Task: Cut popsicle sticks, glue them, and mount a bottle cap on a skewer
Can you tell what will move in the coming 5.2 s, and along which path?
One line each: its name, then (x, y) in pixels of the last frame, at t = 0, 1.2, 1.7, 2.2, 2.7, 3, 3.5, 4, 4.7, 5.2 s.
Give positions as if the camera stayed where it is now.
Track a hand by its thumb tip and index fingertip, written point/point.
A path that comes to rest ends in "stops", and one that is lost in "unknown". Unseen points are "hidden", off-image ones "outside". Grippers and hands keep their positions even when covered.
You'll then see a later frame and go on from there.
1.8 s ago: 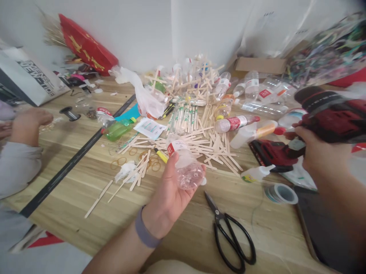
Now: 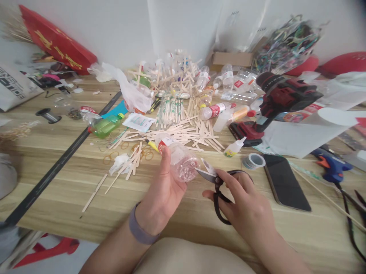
clear plastic bottle with red and white label: (178, 156) (183, 161) (187, 165) (187, 164) (188, 165) (189, 166) (190, 167) (189, 166) (125, 145) (115, 152)
black-handled scissors: (222, 185) (224, 182) (229, 181) (237, 181) (238, 179) (240, 179) (242, 180) (235, 182) (232, 187) (232, 179)
left hand: (165, 147)/(183, 145) (168, 149)/(189, 145) (171, 149)/(190, 144) (173, 149)/(190, 141) (174, 149)/(194, 147) (176, 151)/(195, 152) (178, 153)/(195, 153) (177, 151)/(196, 152) (146, 154)/(146, 149) (148, 164)/(137, 156)
right hand: (208, 191)/(216, 172) (211, 186)/(217, 170) (219, 184)/(220, 170) (221, 183)/(227, 169) (232, 181)/(229, 169) (238, 181)/(232, 168) (240, 178)/(232, 167) (220, 186)/(225, 171) (230, 186)/(229, 176) (190, 200)/(187, 183)

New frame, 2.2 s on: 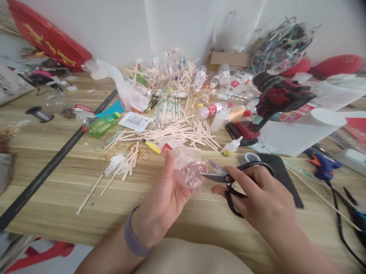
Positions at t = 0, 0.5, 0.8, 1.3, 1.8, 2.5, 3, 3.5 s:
clear plastic bottle with red and white label: (184, 164) (185, 165) (186, 166) (187, 167) (186, 166) (121, 145) (110, 153) (104, 149)
black-handled scissors: (233, 181) (235, 179) (237, 179) (239, 180) (232, 182) (228, 186) (226, 174) (226, 174)
left hand: (170, 149)/(187, 141) (171, 149)/(191, 147) (173, 151)/(192, 152) (175, 153)/(192, 152) (174, 151)/(193, 152) (143, 154)/(142, 149) (144, 165)/(133, 156) (141, 162)/(133, 154)
right hand: (218, 183)/(223, 168) (229, 181)/(225, 168) (235, 181)/(228, 167) (236, 177)/(229, 166) (217, 185)/(222, 170) (227, 185)/(226, 174) (187, 200)/(184, 183) (162, 225)/(160, 188)

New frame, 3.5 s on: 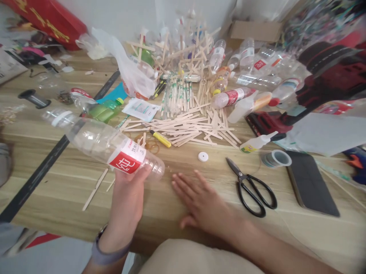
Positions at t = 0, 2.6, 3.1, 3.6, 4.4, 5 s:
clear plastic bottle with red and white label: (108, 145) (161, 156) (157, 147) (150, 143) (148, 149) (148, 149)
left hand: (153, 161)/(141, 149) (168, 172)/(167, 161) (159, 163)/(146, 147) (153, 158)/(137, 144) (183, 137)/(186, 141) (188, 135)/(188, 137)
right hand: (175, 227)/(171, 186) (208, 159)/(205, 151) (197, 246)/(178, 230) unknown

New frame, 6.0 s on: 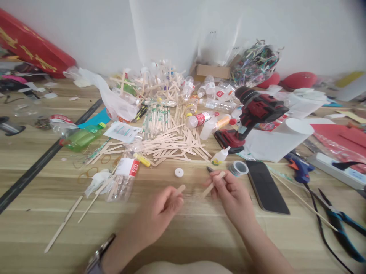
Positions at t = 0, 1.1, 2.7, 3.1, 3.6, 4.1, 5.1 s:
black-handled scissors: (212, 173) (230, 187) hidden (217, 196) (196, 205) (195, 205) (196, 202)
wooden popsicle stick: (178, 192) (164, 194) (156, 197) stops
wooden popsicle stick: (213, 184) (181, 204) (181, 208) (183, 209) (181, 211) stops
left hand: (180, 197)/(180, 205) (170, 205)/(172, 204) (167, 208)/(171, 213) (171, 222)/(176, 213) (169, 236)/(178, 218) (169, 234)/(176, 219) (179, 238)/(181, 228)
right hand: (210, 177)/(206, 181) (235, 195)/(234, 184) unknown

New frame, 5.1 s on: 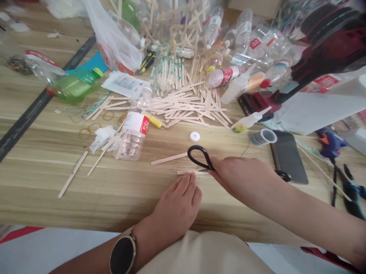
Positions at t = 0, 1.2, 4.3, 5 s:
black-handled scissors: (213, 166) (195, 164) hidden (204, 185)
left hand: (195, 196)/(195, 187) (188, 199)/(190, 193) (182, 191)/(183, 187) (188, 180)/(190, 188)

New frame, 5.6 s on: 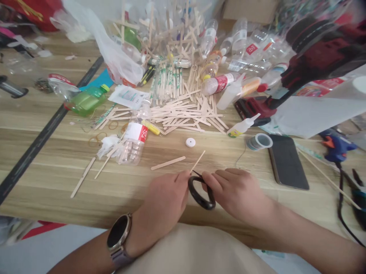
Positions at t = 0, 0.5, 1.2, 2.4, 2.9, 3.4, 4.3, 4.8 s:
black-handled scissors: (204, 187) (214, 177) (214, 174) (220, 180) (219, 179) (220, 176) (220, 182) (222, 191)
wooden popsicle stick: (193, 167) (192, 162) (193, 163) (198, 162) stops
left hand: (186, 180)/(188, 184) (182, 173)/(187, 176) (182, 176)/(188, 178) (184, 179)/(192, 174) (184, 176)/(191, 177) (184, 176)/(192, 173) (185, 176)/(193, 174) (188, 177)/(195, 169)
right hand: (206, 179)/(206, 188) (197, 171)/(200, 189) (198, 173)/(199, 184) (201, 173)/(202, 186) (199, 168)/(203, 187) (199, 170)/(201, 187) (200, 169)/(203, 191) (201, 174)/(199, 178)

